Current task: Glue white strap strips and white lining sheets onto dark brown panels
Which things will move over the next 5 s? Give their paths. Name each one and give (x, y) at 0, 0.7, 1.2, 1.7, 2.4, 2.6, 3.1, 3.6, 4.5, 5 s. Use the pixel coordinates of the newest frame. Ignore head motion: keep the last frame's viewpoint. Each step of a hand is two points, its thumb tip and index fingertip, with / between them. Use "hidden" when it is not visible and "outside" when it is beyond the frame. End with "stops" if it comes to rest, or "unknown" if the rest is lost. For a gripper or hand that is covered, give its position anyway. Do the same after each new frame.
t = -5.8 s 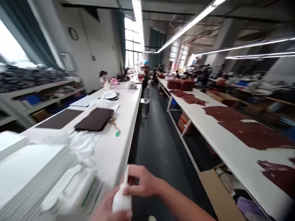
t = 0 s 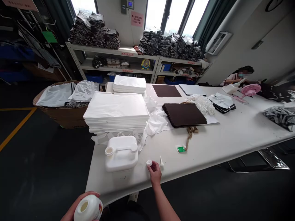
small white glue bottle: hidden hidden (46, 199) (60, 173) (69, 170) (70, 170) (71, 170) (72, 169) stops
large white plastic jug: (122, 153) (122, 153) (115, 157) (92, 164) (92, 164) (92, 164) (91, 164) (89, 163) stops
right hand: (149, 165)/(152, 162) (132, 148)/(131, 144) (99, 154)/(104, 155) (64, 163)/(67, 165) (64, 163)/(66, 165) (64, 164)/(65, 165) (64, 165)/(62, 166) (62, 164)/(61, 166) (61, 165)/(59, 168) (62, 166)/(59, 168)

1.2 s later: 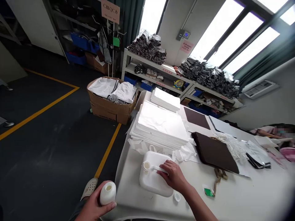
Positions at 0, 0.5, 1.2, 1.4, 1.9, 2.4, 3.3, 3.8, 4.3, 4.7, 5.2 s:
small white glue bottle: (108, 193) (106, 166) (111, 166) stops
large white plastic jug: (157, 174) (136, 171) (136, 172) (135, 171) (134, 171) (134, 170) stops
left hand: (115, 199)/(112, 183) (104, 172)/(109, 162) (114, 168)/(115, 160) stops
right hand: (159, 171)/(160, 172) (124, 163)/(127, 167) (123, 163)/(125, 166) (121, 163)/(123, 165) (119, 163)/(121, 165) (118, 162)/(120, 164) (116, 161)/(117, 165) stops

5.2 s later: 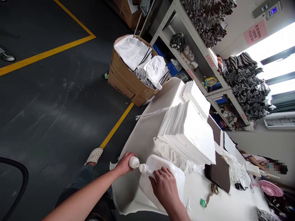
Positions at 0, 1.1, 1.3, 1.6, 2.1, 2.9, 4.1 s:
small white glue bottle: (134, 162) (133, 162) (133, 162) (133, 162) (133, 162) (133, 162) (144, 168)
large white plastic jug: (162, 181) (162, 180) (162, 180) (162, 181) (162, 180) (162, 180) (173, 189)
left hand: (136, 166)/(136, 156) (136, 165)/(135, 156) (136, 165)/(135, 156) (136, 165)/(135, 157) (136, 165)/(135, 157) (136, 166)/(136, 156) (145, 176)/(147, 162)
right hand: (152, 176)/(155, 181) (151, 175)/(153, 180) (151, 175)/(153, 180) (151, 174)/(153, 180) (150, 174)/(152, 179) (151, 174)/(153, 180) (170, 186)/(171, 186)

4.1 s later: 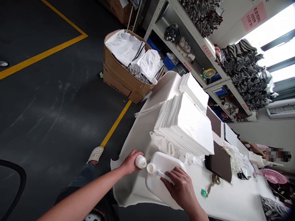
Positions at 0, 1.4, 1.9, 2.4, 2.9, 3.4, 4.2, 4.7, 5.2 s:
small white glue bottle: (140, 161) (132, 159) (131, 158) (130, 159) stops
large white plastic jug: (166, 179) (155, 172) (153, 171) stops
left hand: (141, 169)/(143, 156) (135, 161)/(134, 153) (134, 160)/(133, 153) (132, 160)/(132, 153) stops
right hand: (164, 176)/(164, 176) (148, 168)/(150, 175) (146, 168)/(147, 174) (144, 167)/(144, 173) (143, 167)/(143, 172) (142, 166)/(142, 171) stops

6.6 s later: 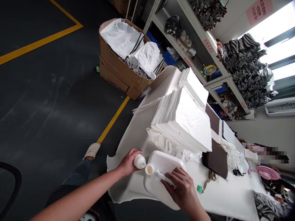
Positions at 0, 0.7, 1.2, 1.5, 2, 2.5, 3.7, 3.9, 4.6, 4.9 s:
small white glue bottle: (139, 161) (128, 157) (128, 157) (127, 157) (126, 157) (125, 155) stops
large white plastic jug: (165, 178) (149, 170) (146, 170) (145, 169) (145, 168) (144, 167) stops
left hand: (140, 169)/(142, 154) (131, 163)/(131, 151) (130, 163)/(130, 150) (129, 163)/(130, 150) (129, 159)/(129, 150) (128, 159)/(127, 149) stops
right hand: (165, 178)/(164, 178) (143, 168)/(144, 173) (140, 167)/(142, 171) (138, 167)/(140, 171) (137, 165)/(139, 169) (137, 164)/(138, 169) (136, 163)/(136, 168) stops

